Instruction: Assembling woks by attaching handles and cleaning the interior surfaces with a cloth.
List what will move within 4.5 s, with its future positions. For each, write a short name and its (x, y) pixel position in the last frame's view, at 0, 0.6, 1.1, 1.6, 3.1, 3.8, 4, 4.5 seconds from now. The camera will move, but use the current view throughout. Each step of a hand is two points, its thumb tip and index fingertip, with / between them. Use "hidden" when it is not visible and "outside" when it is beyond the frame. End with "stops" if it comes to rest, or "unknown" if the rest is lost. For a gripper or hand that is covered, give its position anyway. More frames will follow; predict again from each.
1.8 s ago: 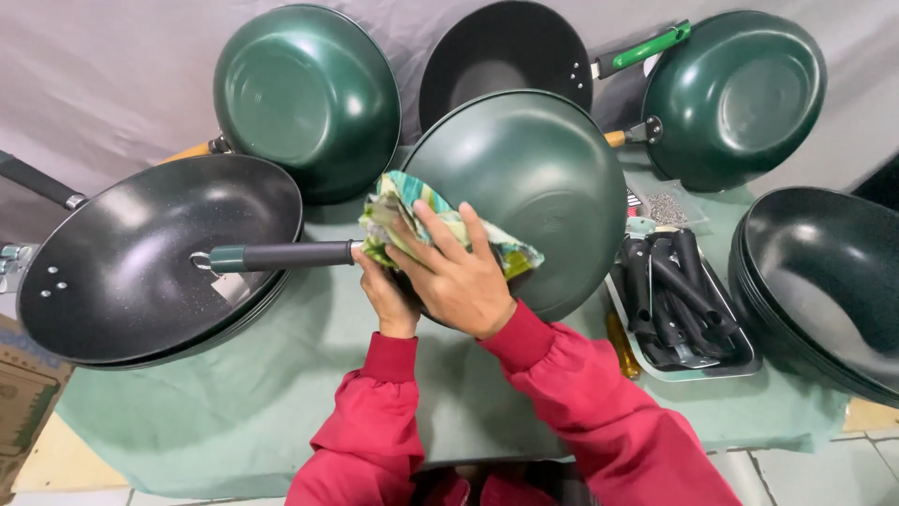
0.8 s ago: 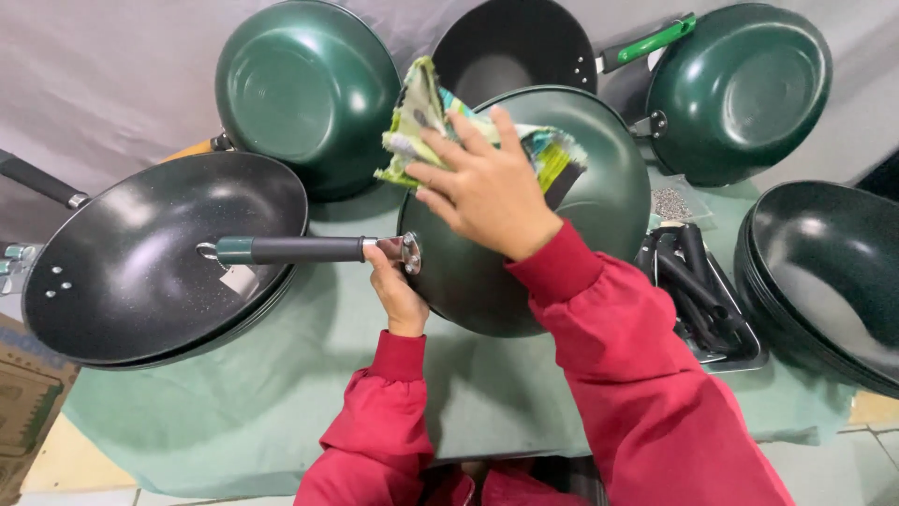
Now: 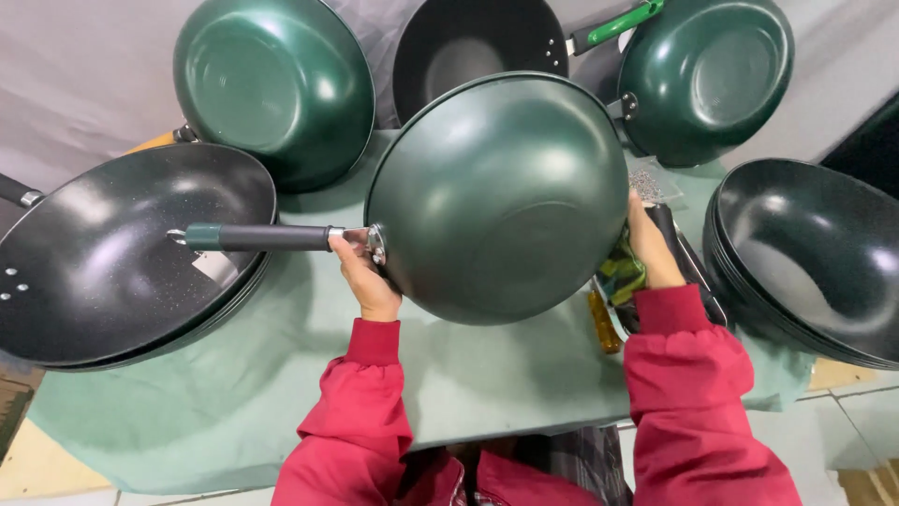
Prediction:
green wok with speckled black interior and grey-green handle: (497, 198) (503, 281) (492, 326) (468, 293) (510, 235) (518, 241) (519, 241) (505, 234)
green patterned cloth: (621, 270) (603, 332) (618, 313) (599, 277) (641, 231) (711, 204) (549, 230) (485, 292)
left hand: (328, 235)/(373, 234) (314, 267)/(363, 275) (302, 286)/(367, 273) (299, 252)/(351, 209) (415, 283)/(409, 227) (417, 282)/(411, 220) (418, 279)/(412, 221) (404, 276)/(395, 217)
right hand: (624, 175)/(620, 201) (608, 253)/(585, 272) (587, 309)/(578, 312) (579, 287)/(583, 262) (616, 247)/(632, 229) (741, 218)/(767, 195) (544, 254)/(591, 186) (602, 287)/(646, 261)

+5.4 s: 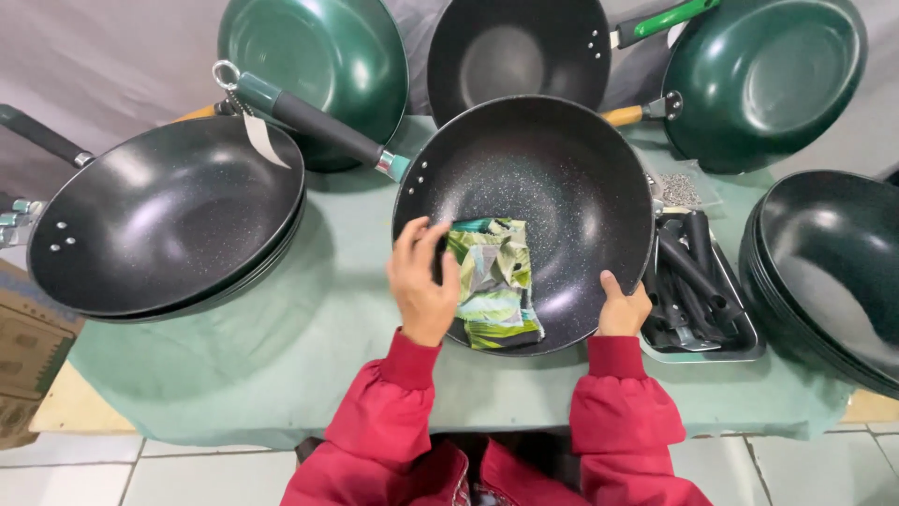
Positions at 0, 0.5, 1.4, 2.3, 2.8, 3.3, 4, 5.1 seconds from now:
green patterned cloth: (493, 282) (484, 267) (379, 162) (324, 125) (311, 121) (333, 133) (312, 129) (364, 169)
left hand: (446, 251)/(447, 225) (490, 284)/(508, 253) (376, 170)/(388, 134) (324, 143)/(325, 101) (317, 134)/(316, 92) (337, 147)/(338, 105) (323, 142)/(317, 99) (367, 181)/(374, 144)

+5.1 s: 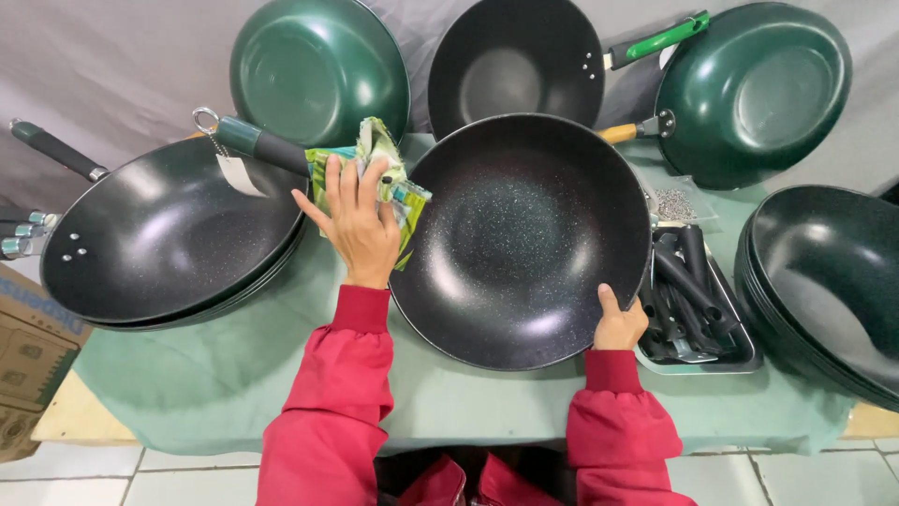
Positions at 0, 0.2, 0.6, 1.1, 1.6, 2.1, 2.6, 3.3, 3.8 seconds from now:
green patterned cloth: (369, 183) (322, 153) (352, 185) (315, 166) (396, 200) (490, 292) (509, 309) stops
left hand: (372, 194)/(380, 159) (325, 172)/(318, 134) (355, 189)/(330, 181) (314, 166)/(277, 158) (423, 201)/(427, 185) (511, 320)/(517, 285) (418, 245)/(408, 233) (414, 284)/(405, 238) (414, 284)/(401, 236)
right hand: (602, 282)/(611, 285) (603, 281)/(611, 285) (600, 284)/(611, 285) (597, 283)/(609, 285) (600, 282)/(610, 284) (600, 283)/(612, 280) (598, 284)/(610, 283) (610, 293)/(640, 273) (488, 337)/(486, 306)

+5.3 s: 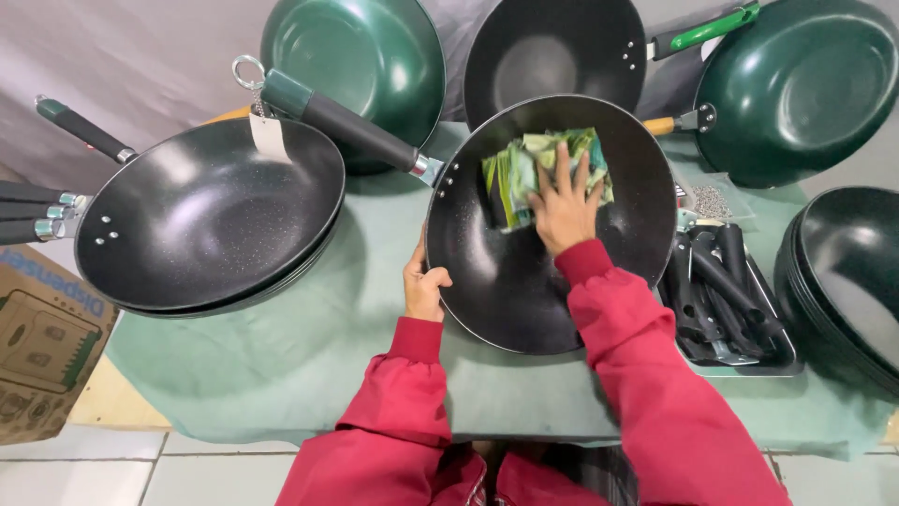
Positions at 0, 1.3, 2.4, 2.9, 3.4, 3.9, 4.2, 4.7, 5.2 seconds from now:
green wok with speckled black interior and grey-green handle: (551, 225) (556, 226) (560, 228) (568, 236) (564, 235) (561, 231) (566, 232) (562, 232) (557, 229)
green patterned cloth: (545, 176) (564, 295) (517, 174) (523, 143) (546, 117) (567, 195) (539, 168) (554, 194) (515, 258)
right hand: (529, 194)/(537, 162) (544, 328)/(553, 306) (503, 206)/(498, 180) (511, 166)/(508, 155) (536, 146)/(526, 135) (534, 214)/(554, 185) (494, 186)/(525, 149) (524, 218)/(539, 183) (502, 286)/(494, 255)

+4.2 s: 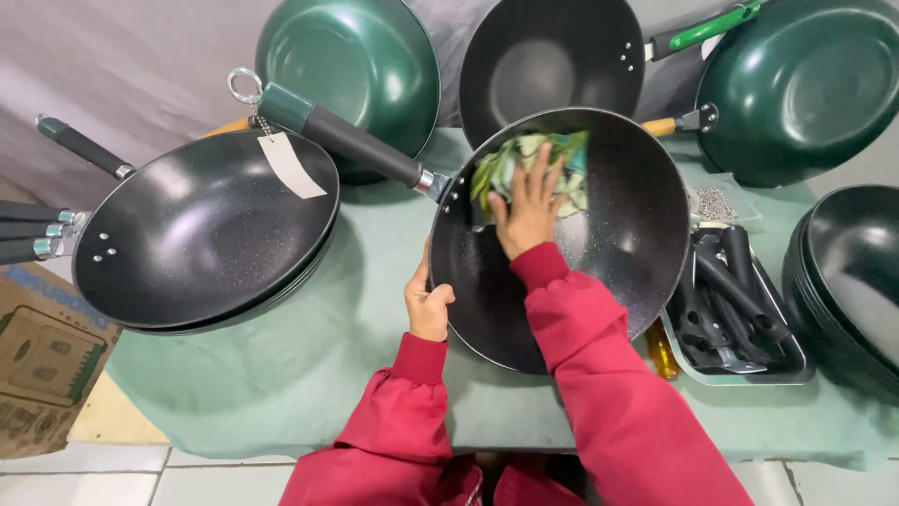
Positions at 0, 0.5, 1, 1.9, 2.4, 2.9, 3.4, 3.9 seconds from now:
green patterned cloth: (531, 176) (547, 202) (510, 266) (563, 230) (549, 221) (527, 236) (544, 197) (535, 280)
right hand: (487, 195)/(517, 157) (517, 226)/(533, 190) (497, 295)/(489, 264) (572, 260)/(535, 231) (576, 239)/(552, 201) (532, 253)/(536, 227) (520, 227)/(504, 189) (546, 302)/(520, 286)

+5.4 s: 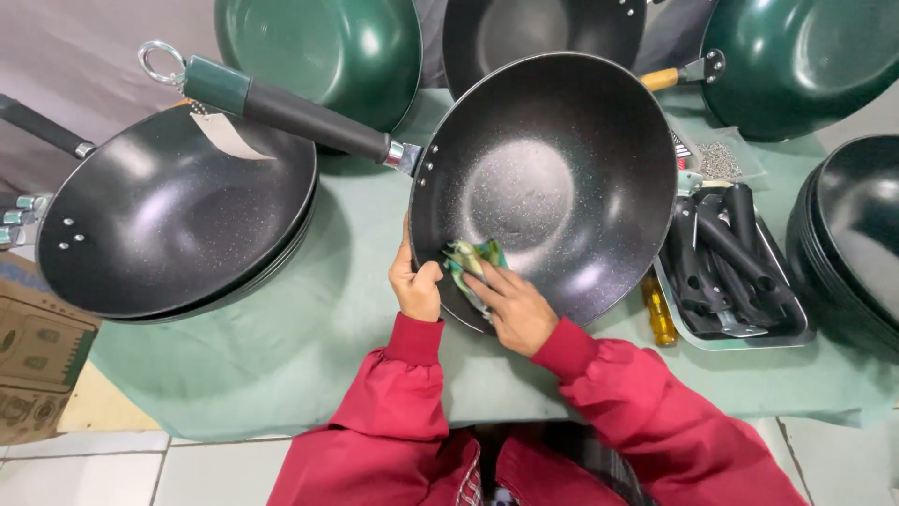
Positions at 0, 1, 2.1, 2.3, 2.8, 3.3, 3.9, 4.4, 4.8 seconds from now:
green patterned cloth: (476, 268) (484, 268) (448, 204) (489, 118) (492, 63) (653, 88) (638, 90) (516, 139) (529, 165)
left hand: (435, 271)/(409, 212) (432, 251)/(407, 216) (430, 262)/(403, 214) stops
right hand: (496, 307)/(463, 278) (504, 295)/(476, 281) (462, 229)/(431, 222) (489, 144)/(471, 121) (490, 109)/(472, 87) (630, 137)/(647, 83) (634, 131)/(612, 101) (508, 178)/(496, 143) (533, 200)/(508, 175)

